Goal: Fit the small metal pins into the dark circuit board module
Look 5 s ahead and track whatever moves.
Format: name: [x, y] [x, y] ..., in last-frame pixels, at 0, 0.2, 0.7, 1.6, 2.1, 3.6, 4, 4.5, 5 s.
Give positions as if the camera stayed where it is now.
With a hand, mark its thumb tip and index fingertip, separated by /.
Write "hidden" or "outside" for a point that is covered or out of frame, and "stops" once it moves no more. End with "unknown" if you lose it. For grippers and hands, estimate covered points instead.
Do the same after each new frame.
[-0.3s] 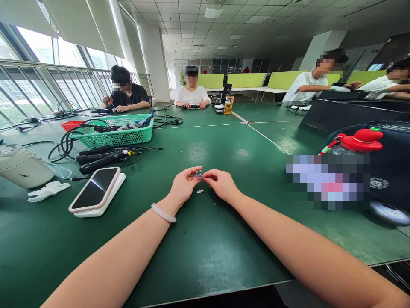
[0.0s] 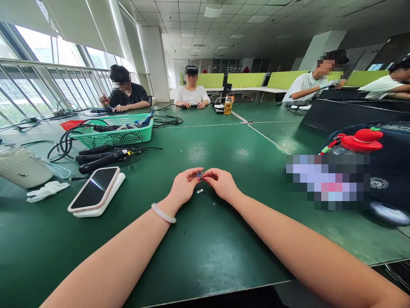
left hand: [201, 179]/[204, 170] [200, 179]/[204, 171] [202, 180]/[206, 170] [200, 183]/[204, 173] [197, 180]/[197, 173] [206, 181]/[199, 176] [206, 181]/[199, 175] [205, 178]/[201, 173] [199, 175]/[195, 170]
right hand: [203, 178]/[202, 178] [203, 178]/[203, 178] [204, 178]/[205, 177] [206, 189]/[209, 188] [206, 189]/[205, 192] [207, 178]/[204, 179] [208, 178]/[204, 180] [206, 176]/[203, 178] [210, 187]/[209, 186]

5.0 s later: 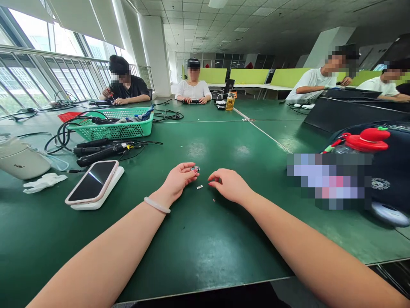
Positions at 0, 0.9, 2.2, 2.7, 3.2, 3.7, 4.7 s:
small dark circuit board module: [195, 169] [195, 171] [197, 173] [200, 177] stops
tiny metal pin: [214, 200] [214, 200] [214, 200] [214, 200] [214, 200] [213, 202] [207, 176]
left hand: [199, 171]/[195, 165] [199, 175]/[198, 167] [201, 177]/[200, 168] [206, 184]/[204, 174] stops
right hand: [210, 183]/[209, 182] [207, 181]/[205, 184] [204, 185]/[205, 188] [206, 176]/[205, 179] [207, 177]/[206, 177] [214, 200]/[216, 201] [212, 175]/[209, 179]

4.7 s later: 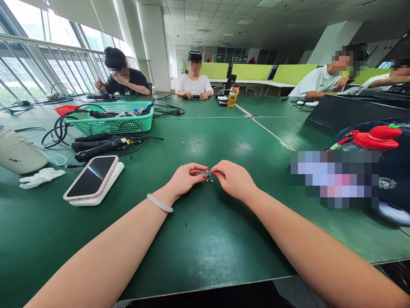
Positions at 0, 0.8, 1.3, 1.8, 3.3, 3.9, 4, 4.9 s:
left hand: [210, 178]/[207, 170] [208, 177]/[205, 169] [209, 180]/[206, 171] [209, 181]/[206, 172] [205, 169]/[206, 166] [162, 168]/[166, 165] [153, 168]/[156, 166] unknown
right hand: [215, 172]/[211, 176] [212, 183]/[214, 183] [213, 179]/[214, 182] [214, 179]/[214, 181] [202, 174]/[205, 175] [212, 171]/[211, 178] [212, 172]/[211, 179] [204, 182]/[204, 186]

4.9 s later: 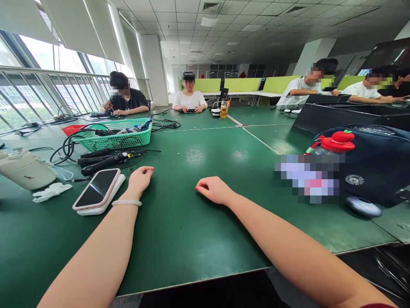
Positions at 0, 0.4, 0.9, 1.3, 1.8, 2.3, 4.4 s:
small dark circuit board module: hidden [197, 187] [190, 181] stops
right hand: [198, 189]/[198, 192] [195, 194]/[195, 185] [192, 190]/[190, 186] [194, 192]/[195, 194] stops

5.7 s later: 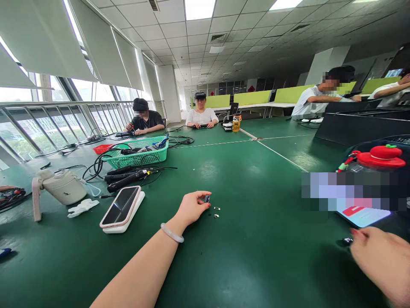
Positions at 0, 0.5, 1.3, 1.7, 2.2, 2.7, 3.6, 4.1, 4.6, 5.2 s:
glossy black toy-car-like shell: [347, 242] [336, 244] stops
right hand: [346, 230]/[355, 247] [212, 197]/[219, 204] [214, 201]/[214, 206] stops

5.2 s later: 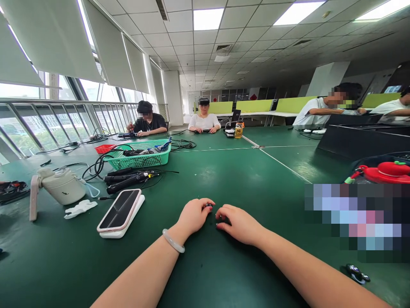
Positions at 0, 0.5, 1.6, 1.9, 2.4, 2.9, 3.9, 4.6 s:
right hand: [219, 225]/[216, 221] [217, 222]/[213, 224] [215, 220]/[213, 221] [213, 222]/[214, 222] [210, 225]/[210, 222] [211, 223]/[211, 225] [217, 215]/[218, 219] [217, 219]/[217, 223]

